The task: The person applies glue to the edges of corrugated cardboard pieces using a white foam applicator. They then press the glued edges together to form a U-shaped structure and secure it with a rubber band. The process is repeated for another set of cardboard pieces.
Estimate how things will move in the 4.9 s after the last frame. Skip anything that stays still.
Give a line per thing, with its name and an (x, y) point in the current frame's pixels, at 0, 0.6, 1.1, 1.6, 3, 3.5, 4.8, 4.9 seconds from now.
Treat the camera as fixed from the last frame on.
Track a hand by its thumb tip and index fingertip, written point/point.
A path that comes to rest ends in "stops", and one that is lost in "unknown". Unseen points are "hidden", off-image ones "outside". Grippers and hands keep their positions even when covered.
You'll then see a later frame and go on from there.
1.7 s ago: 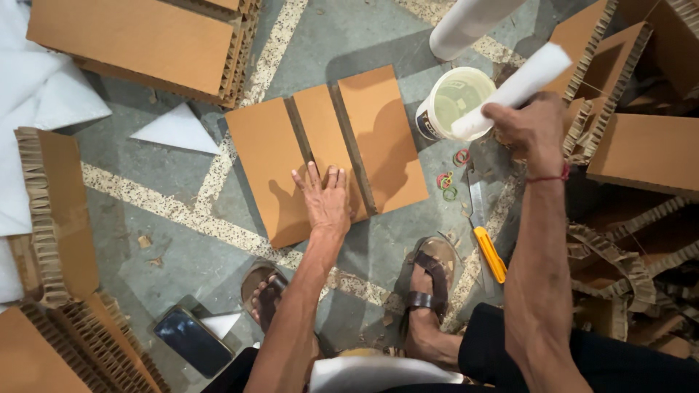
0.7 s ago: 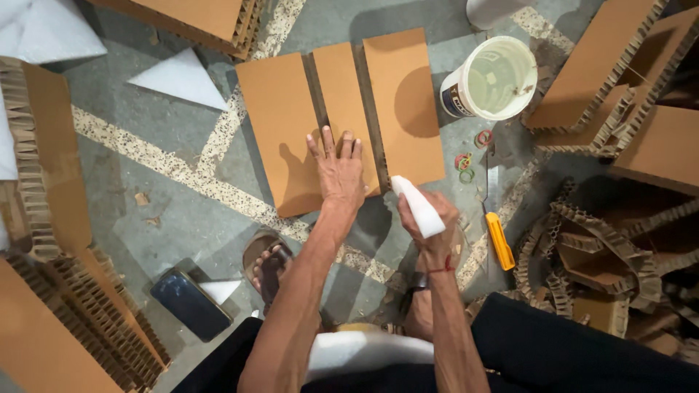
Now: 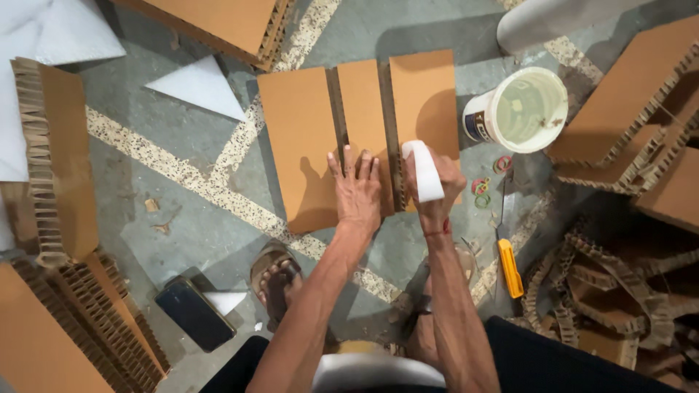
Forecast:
white foam applicator strip: (423, 170) (416, 65) (414, 45) (424, 134) (432, 17) (419, 97) (426, 148) (426, 155)
right hand: (413, 151)/(417, 147) (399, 61)/(411, 67) (395, 66)/(416, 62) (414, 153)/(431, 154) (407, 38)/(419, 29) (408, 124)/(426, 114) (407, 164)/(424, 161) (409, 174)/(426, 170)

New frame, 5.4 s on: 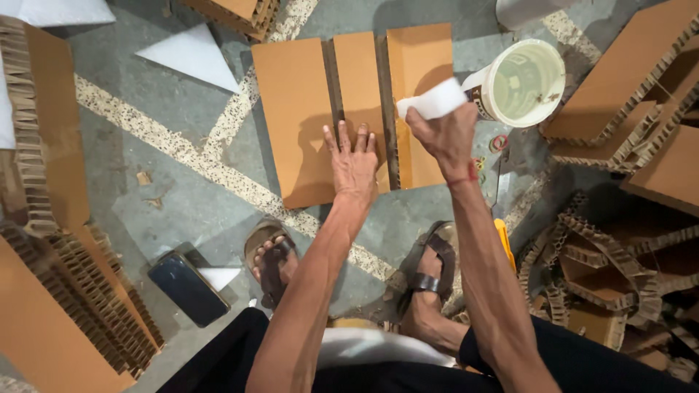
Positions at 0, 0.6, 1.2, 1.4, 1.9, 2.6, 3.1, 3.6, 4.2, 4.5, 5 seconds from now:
white foam applicator strip: (433, 102) (448, 162) (439, 174) (436, 166) (428, 23) (424, 0) (431, 112) (494, 167) (568, 46) (545, 57) (639, 54)
left hand: (367, 173)/(370, 132) (367, 176)/(372, 132) (369, 175)/(372, 132) (371, 177)/(371, 132) (372, 176)/(371, 133) (372, 176)/(372, 132) (374, 176)/(373, 130) (381, 179)/(376, 133) (378, 168)/(379, 142) (379, 165)/(382, 144) (384, 176)/(382, 144)
right hand: (407, 110)/(420, 106) (421, 172)/(433, 161) (418, 184)/(430, 175) (415, 162)/(423, 162) (409, 31)/(417, 39) (401, 23)/(418, 20) (411, 131)/(429, 125) (463, 183)/(470, 172) (539, 64)/(549, 55) (529, 79)/(548, 66) (602, 64)/(630, 49)

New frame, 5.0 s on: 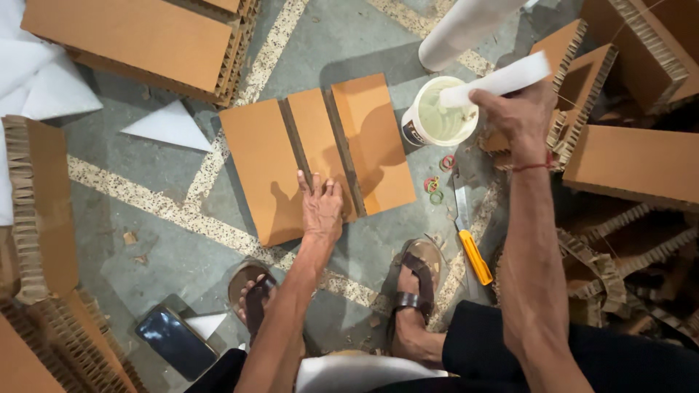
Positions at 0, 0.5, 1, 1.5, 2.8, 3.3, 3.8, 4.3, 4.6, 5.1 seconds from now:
white foam applicator strip: (495, 83) (499, 102) (456, 124) (357, 200) (318, 226) (298, 184) (279, 141) (276, 105) (281, 94) (276, 80)
left hand: (341, 213)/(333, 185) (276, 190)/(237, 189) (287, 201)/(250, 196) (296, 212)/(246, 190) (298, 215)/(262, 183) (299, 213)/(263, 184) stops
right hand: (473, 93)/(490, 81) (489, 103)/(492, 107) (451, 126)/(452, 132) (345, 207)/(350, 207) (301, 221)/(308, 217) (280, 180)/(291, 178) (260, 137)/(275, 140) (258, 104)/(278, 105) (263, 101)/(287, 94) (273, 102)/(285, 95)

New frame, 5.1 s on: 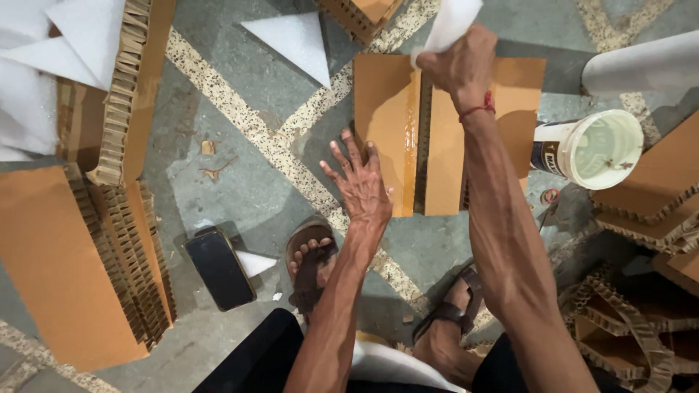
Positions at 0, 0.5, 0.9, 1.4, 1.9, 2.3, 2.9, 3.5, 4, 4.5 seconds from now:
white foam applicator strip: (448, 26) (450, 124) (436, 33) (459, 55) (453, 118) (438, 68) (451, 61) (432, 159) (441, 97) (428, 124)
right hand: (428, 51)/(445, 50) (429, 141)/(438, 132) (415, 44)/(427, 28) (428, 82)/(446, 63) (436, 137)/(434, 119) (418, 75)/(424, 59) (424, 71)/(446, 52) (406, 170)/(423, 158) (414, 108)/(428, 100) (404, 135)/(421, 130)

